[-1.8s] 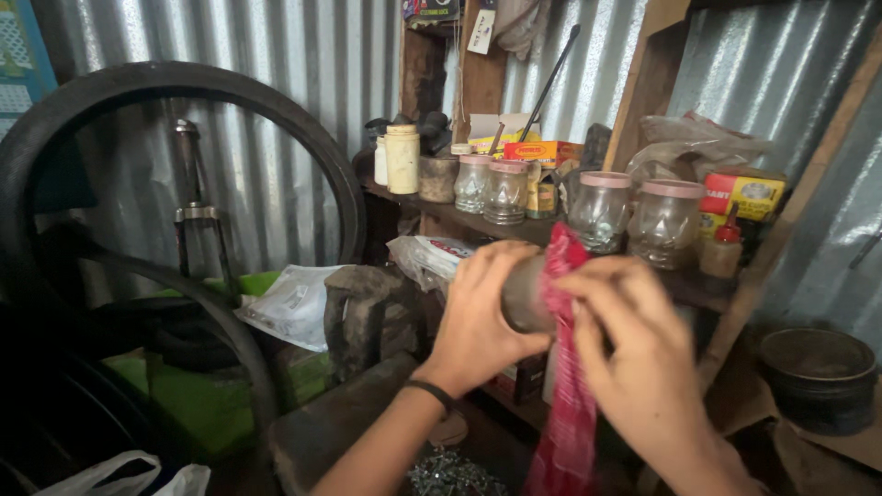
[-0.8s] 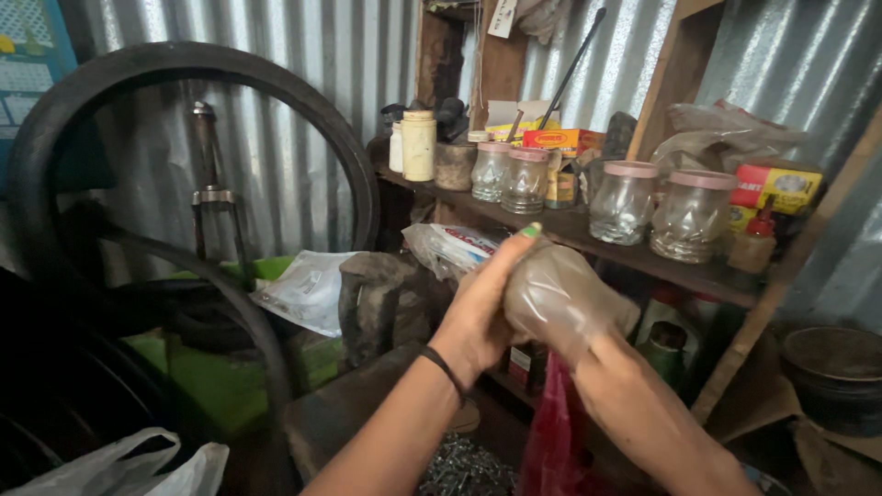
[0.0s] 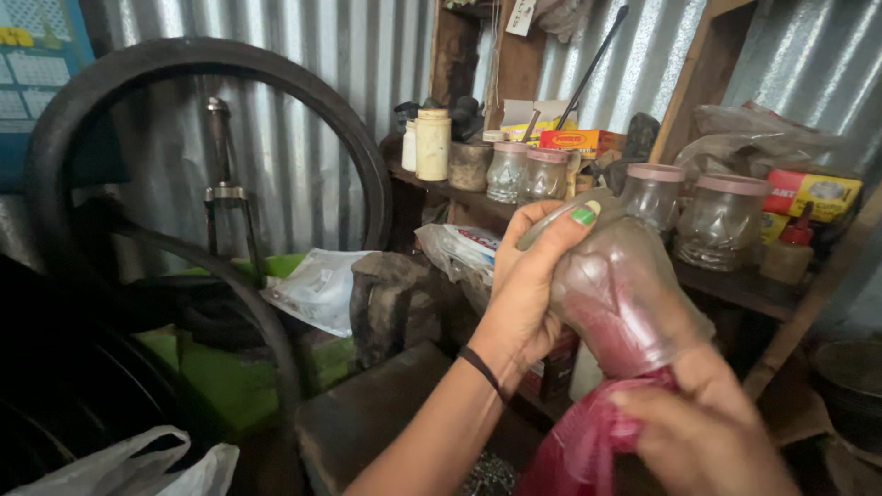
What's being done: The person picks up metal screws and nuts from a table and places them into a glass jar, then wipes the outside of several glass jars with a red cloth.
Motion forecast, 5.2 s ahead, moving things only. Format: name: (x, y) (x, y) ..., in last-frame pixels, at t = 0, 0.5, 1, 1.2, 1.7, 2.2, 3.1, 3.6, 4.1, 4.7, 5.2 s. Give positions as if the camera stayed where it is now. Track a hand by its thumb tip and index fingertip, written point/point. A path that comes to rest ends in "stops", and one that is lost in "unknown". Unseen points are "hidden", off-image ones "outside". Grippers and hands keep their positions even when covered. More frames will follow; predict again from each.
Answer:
clear lidless jar: (623, 289) (600, 303) (615, 307) (613, 292) (626, 289) (599, 282) (596, 270) (517, 237) (534, 250) (557, 297) (536, 257)
red checked cloth: (593, 420) (568, 460) (581, 460) (595, 473) (586, 419) (577, 413) (580, 405) (598, 377) (672, 412) (627, 387) (603, 411)
left hand: (578, 216)/(565, 203) (609, 233)/(554, 229) (598, 218)/(561, 213) (602, 216)/(564, 224) (621, 236)/(598, 212) (600, 220)/(559, 212) (588, 226)/(558, 205) (486, 183)/(495, 183) (489, 184)/(529, 190) (550, 209)/(602, 229) (510, 184)/(583, 201)
right hand: (635, 406)/(631, 294) (586, 358)/(562, 328) (602, 397)/(588, 313) (601, 363)/(565, 306) (599, 384)/(622, 273) (574, 387)/(577, 297) (596, 388)/(603, 270) (643, 323)/(670, 300) (664, 318)/(683, 315) (688, 282)/(706, 257) (620, 320)/(624, 280)

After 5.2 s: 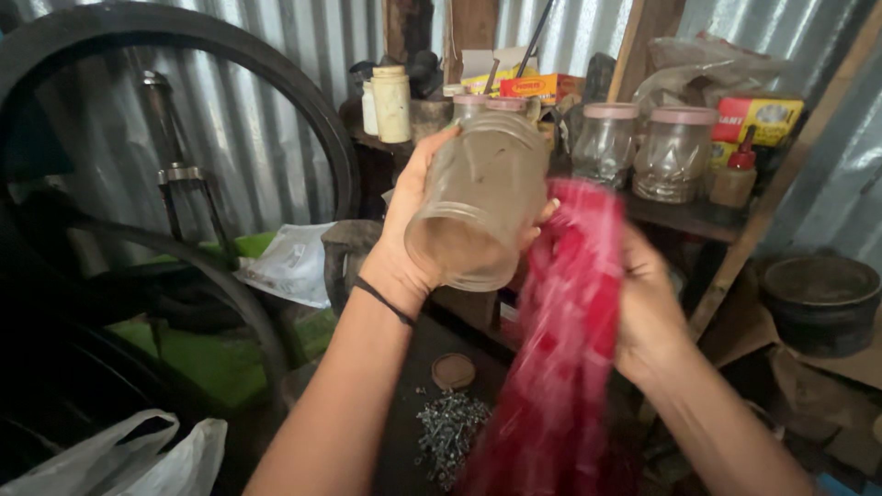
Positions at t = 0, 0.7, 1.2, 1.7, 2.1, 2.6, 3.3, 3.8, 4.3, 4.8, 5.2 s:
clear lidless jar: (481, 201) (473, 193) (511, 194) (568, 220) (545, 225) (544, 237) (554, 228) (549, 232) (544, 198) (545, 225) (550, 243)
red checked cloth: (558, 344) (554, 327) (516, 344) (555, 358) (532, 342) (545, 385) (515, 389) (522, 391) (557, 336) (555, 357) (534, 391)
left hand: (447, 127)/(523, 139) (449, 140)/(428, 163) (470, 137)/(445, 146) (531, 157)/(533, 159) (524, 170)/(533, 173) (549, 181)/(507, 174) (544, 152)/(502, 158) (566, 188)/(517, 166) (493, 173)/(536, 157) (517, 180)/(526, 178) (549, 186)/(505, 181)
right hand: (570, 257)/(572, 217) (588, 283)/(593, 208) (633, 202)/(531, 213) (545, 297)/(536, 247) (537, 307)/(535, 222) (536, 341)/(523, 283) (527, 332)/(524, 249) (532, 296)/(519, 271) (606, 302)/(559, 205) (559, 309)/(549, 240) (525, 314)/(502, 252)

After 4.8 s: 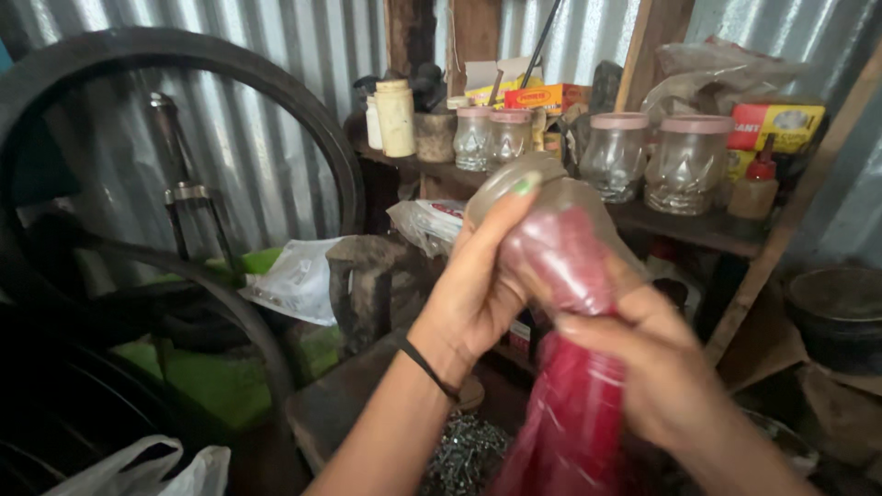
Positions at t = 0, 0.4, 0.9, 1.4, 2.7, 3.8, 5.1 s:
clear lidless jar: (557, 237) (563, 256) (568, 214) (614, 239) (582, 280) (592, 278) (586, 263)
red checked cloth: (572, 379) (550, 415) (575, 378) (573, 395) (575, 366) (665, 354) (572, 395)
left hand: (525, 190)/(534, 187) (560, 195)/(512, 190) (490, 177)/(551, 161) (556, 174)/(557, 161) (508, 198)/(575, 165) (500, 184)/(562, 176) (497, 170)/(541, 144)
right hand: (574, 327)/(561, 252) (537, 332)/(511, 265) (568, 338)/(577, 223) (568, 325)/(543, 263) (581, 368)/(574, 275) (561, 341)/(535, 274) (566, 357)/(563, 253)

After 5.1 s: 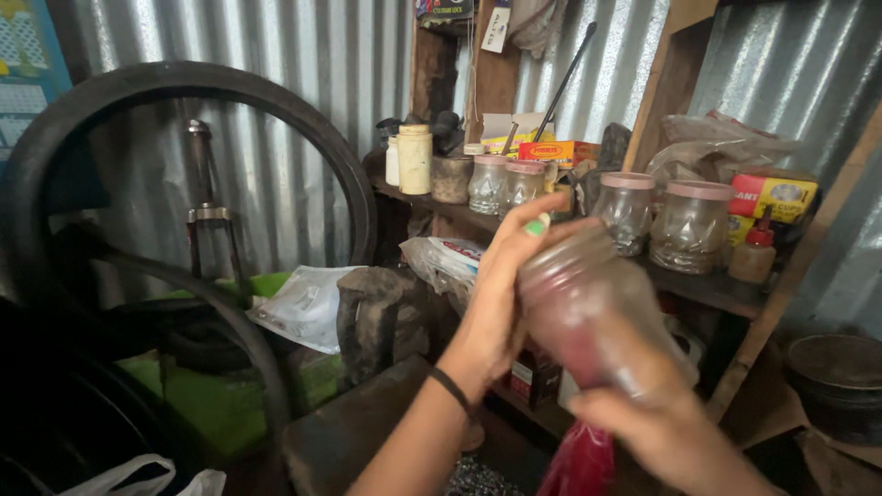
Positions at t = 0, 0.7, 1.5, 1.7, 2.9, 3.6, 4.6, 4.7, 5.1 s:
clear lidless jar: (604, 314) (597, 330) (604, 331) (597, 327) (475, 289) (523, 319) (542, 301) (551, 309) (553, 321)
red checked cloth: (584, 441) (688, 436) (696, 430) (695, 423) (622, 369) (587, 362) (569, 395) (581, 397) (594, 387)
left hand: (527, 225)/(565, 204) (546, 232)/(592, 221) (550, 239)/(598, 241) (542, 235)/(592, 240) (430, 243)/(454, 217) (500, 255)/(530, 228) (550, 263)/(534, 220) (543, 263)/(536, 218) (505, 255)/(547, 255)
right hand: (579, 402)/(579, 303) (543, 376)/(585, 289) (543, 386)/(543, 331) (540, 380)/(588, 288) (681, 303)/(702, 274) (612, 294)/(632, 262) (588, 302)/(590, 292) (613, 288)/(610, 279) (602, 292)/(607, 281)

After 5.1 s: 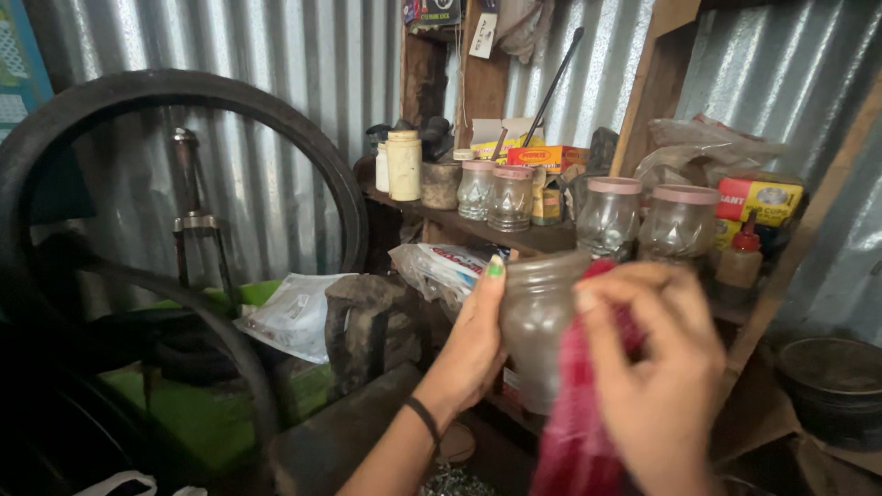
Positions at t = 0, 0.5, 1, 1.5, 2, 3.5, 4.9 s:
clear lidless jar: (543, 331) (538, 334) (541, 326) (535, 315) (548, 339) (545, 324) (569, 345)
red checked cloth: (582, 400) (591, 397) (586, 402) (563, 391) (607, 402) (589, 399) (591, 441)
left hand: (494, 264)/(537, 263) (513, 273)/(539, 253) (508, 272)/(538, 242) (527, 272)/(540, 240) (502, 268)/(550, 249) (529, 285)/(540, 235) (597, 382)/(594, 275)
right hand: (589, 303)/(594, 291) (605, 290)/(659, 254) (610, 287)/(680, 259) (573, 307)/(647, 276) (620, 295)/(674, 265) (618, 285)/(688, 262) (599, 309)/(583, 281)

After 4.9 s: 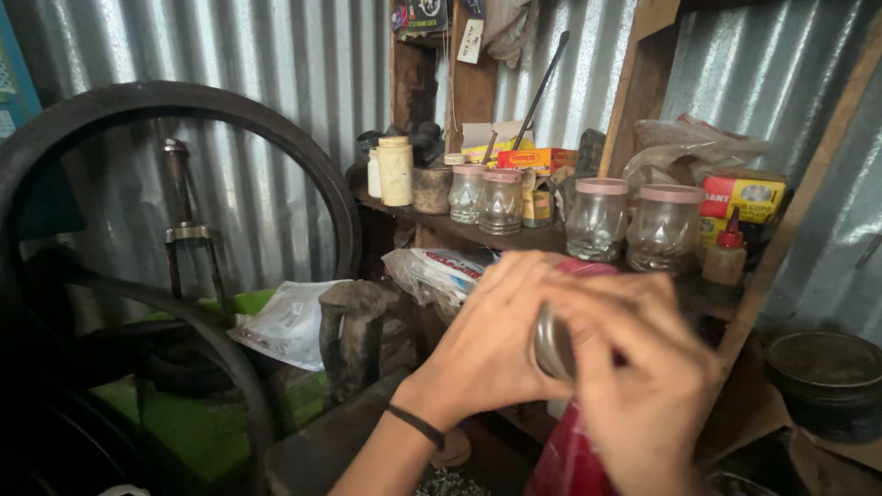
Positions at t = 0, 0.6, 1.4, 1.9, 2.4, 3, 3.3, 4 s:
clear lidless jar: (551, 342) (518, 268) (542, 312) (523, 279) (516, 319) (496, 294) (498, 309) (517, 317)
red checked cloth: (571, 434) (611, 398) (545, 414) (521, 432) (529, 426) (505, 433) (550, 399) (542, 412)
left hand: (580, 377)/(573, 272) (542, 328)/(503, 209) (566, 318)/(558, 248) (538, 323)/(527, 250) (542, 315)/(525, 259) (525, 332)/(491, 249) (524, 349)/(492, 258) (546, 348)/(516, 264)
right hand: (577, 305)/(561, 278) (641, 329)/(627, 316) (577, 302)/(564, 278) (548, 319)/(526, 300) (539, 293)/(521, 282) (492, 349)/(485, 333) (569, 295)/(565, 278) (548, 278)/(551, 260)

